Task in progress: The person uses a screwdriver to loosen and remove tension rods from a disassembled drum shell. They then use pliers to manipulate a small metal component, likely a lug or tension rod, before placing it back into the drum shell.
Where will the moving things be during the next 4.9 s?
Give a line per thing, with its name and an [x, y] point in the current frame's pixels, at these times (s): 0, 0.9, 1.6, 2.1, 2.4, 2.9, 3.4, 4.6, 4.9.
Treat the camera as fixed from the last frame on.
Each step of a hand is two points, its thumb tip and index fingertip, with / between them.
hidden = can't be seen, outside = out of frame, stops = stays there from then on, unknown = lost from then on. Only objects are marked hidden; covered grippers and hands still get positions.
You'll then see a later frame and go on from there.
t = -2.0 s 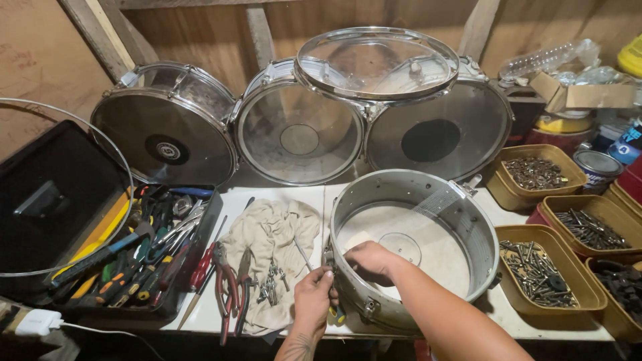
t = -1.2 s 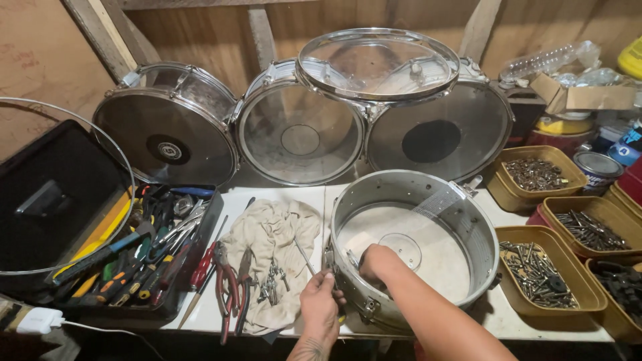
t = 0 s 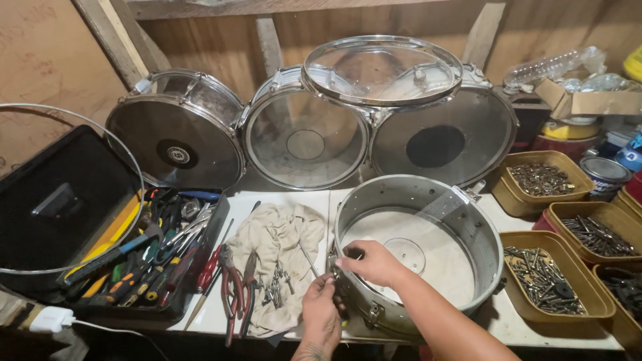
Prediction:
small metal drum lug mechanism: [334, 278] [320, 294] [322, 290] [269, 330] [268, 344] [305, 331] [345, 316] [341, 327] [343, 326]
left hand: [330, 281]/[332, 276] [318, 280]/[320, 276] [323, 273]/[322, 271] [266, 311]/[270, 307] [263, 330]/[265, 328] [297, 320]/[296, 315] [338, 317]/[339, 311] [334, 323]/[336, 317] [338, 325]/[340, 319]
right hand: [338, 261]/[344, 255] [323, 274]/[321, 273] [314, 253]/[314, 258] [314, 306]/[307, 304] [302, 284]/[301, 290] [319, 321]/[317, 317] [348, 328]/[347, 318] [342, 338]/[338, 324] [342, 340]/[341, 327]

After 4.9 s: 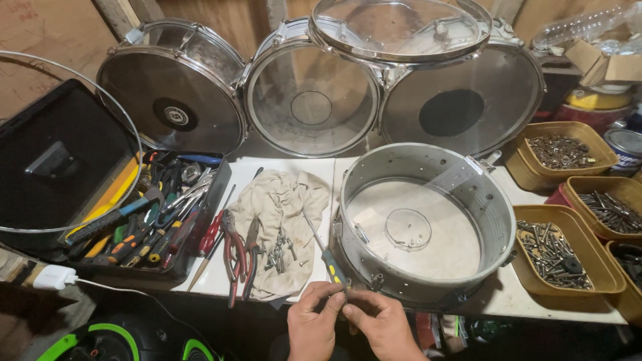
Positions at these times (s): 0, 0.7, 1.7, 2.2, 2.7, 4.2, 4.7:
small metal drum lug mechanism: [346, 295] [345, 303] [343, 307] [342, 309] [344, 307] stops
left hand: [342, 294]/[343, 289] [340, 301]/[344, 293] [336, 304]/[340, 305] [337, 309]/[338, 306] [339, 303]/[338, 297] [336, 311]/[339, 304] [337, 306]/[341, 306]
right hand: [345, 309]/[343, 296] [344, 316]/[345, 305] [341, 316]/[341, 309] [342, 319]/[341, 312] [344, 318]/[345, 310] [348, 322]/[349, 308] [348, 322]/[347, 308]

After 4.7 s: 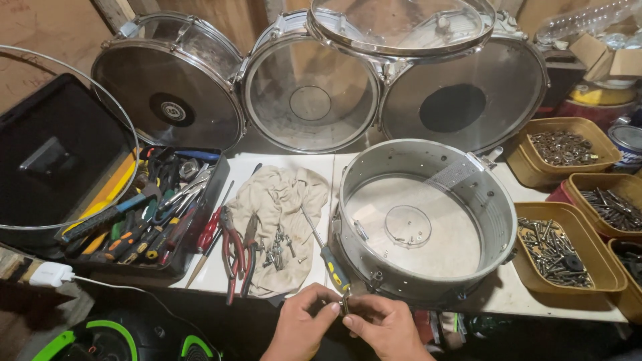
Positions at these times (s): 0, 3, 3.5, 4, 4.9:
small metal drum lug mechanism: [345, 304] hidden hidden hidden [396, 288]
right hand: [346, 320]/[346, 306] [429, 234]/[421, 234] [414, 244]/[414, 246] [415, 204]/[416, 207] [398, 293]/[402, 284]

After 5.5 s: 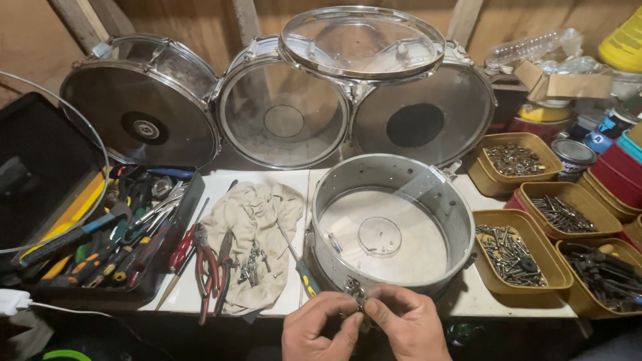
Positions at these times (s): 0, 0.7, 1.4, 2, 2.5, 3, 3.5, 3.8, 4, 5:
small metal drum lug mechanism: [360, 303] [362, 310] [358, 337] [356, 320] [355, 318] [353, 324] [353, 326] stops
left hand: [359, 311]/[357, 306] [360, 314]/[356, 309] [356, 339]/[354, 337] [351, 322]/[354, 320] [354, 325]/[351, 326] [349, 327]/[348, 327] [349, 327]/[349, 328] [345, 327]/[350, 327] [348, 327]/[349, 325] [341, 329]/[342, 331]
right hand: [367, 304]/[367, 297] [368, 313]/[366, 308] [360, 331]/[362, 339] [357, 338]/[354, 321] [357, 332]/[356, 322] [356, 336]/[356, 326] [357, 337]/[358, 329] [355, 336]/[356, 329] [354, 340]/[356, 331] [353, 342]/[352, 331]

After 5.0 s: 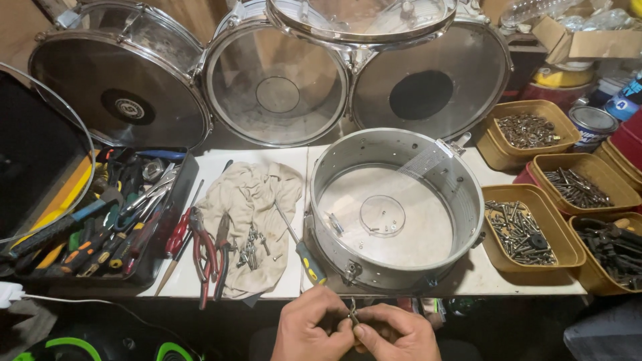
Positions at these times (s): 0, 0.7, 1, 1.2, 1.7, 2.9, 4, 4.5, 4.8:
small metal drum lug mechanism: [353, 318] [353, 318] [353, 317] [353, 321] [359, 328] [359, 326] [361, 329] [363, 330] [370, 335]
left hand: [343, 320]/[343, 323] [343, 318]/[345, 320] [345, 320]/[345, 317] [342, 323]/[342, 325] [347, 329]/[346, 331] [349, 326]/[351, 328] [356, 329]/[348, 331] [354, 330]/[339, 339] [355, 335]/[359, 326]
right hand: [356, 330]/[355, 318] [355, 327]/[353, 319] [356, 328]/[353, 318] [362, 322]/[357, 316] [362, 322]/[364, 327] [362, 323]/[362, 325] [363, 322]/[361, 327] [364, 321]/[362, 331] [370, 323]/[368, 328]

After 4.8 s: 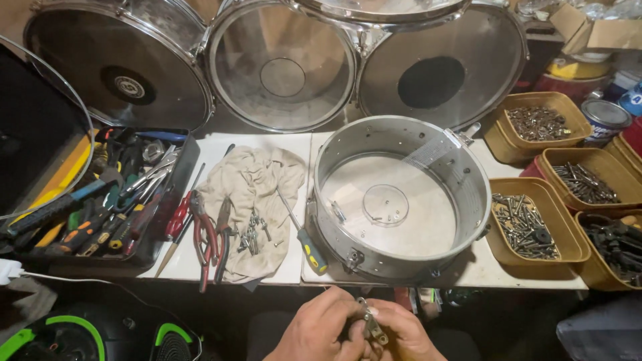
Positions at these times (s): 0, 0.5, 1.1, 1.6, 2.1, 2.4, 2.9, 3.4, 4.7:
small metal drum lug mechanism: [371, 323] [369, 319] [368, 327] [368, 322] [370, 315] [364, 309] [356, 312] [366, 306] [370, 305]
left hand: [357, 322]/[362, 313] [363, 319]/[363, 312] [359, 316]/[360, 323] [361, 316]/[356, 328] [359, 313]/[357, 321] [355, 308]/[356, 317] [338, 311]/[338, 308] [243, 258]/[233, 246] [212, 238]/[198, 235]
right hand: [370, 311]/[368, 315] [369, 307]/[369, 317] [370, 326]/[369, 320] [367, 335]/[370, 322] [368, 323]/[367, 318] [371, 309]/[367, 308] [360, 324]/[360, 315] [366, 313]/[366, 308] [374, 310]/[372, 305]

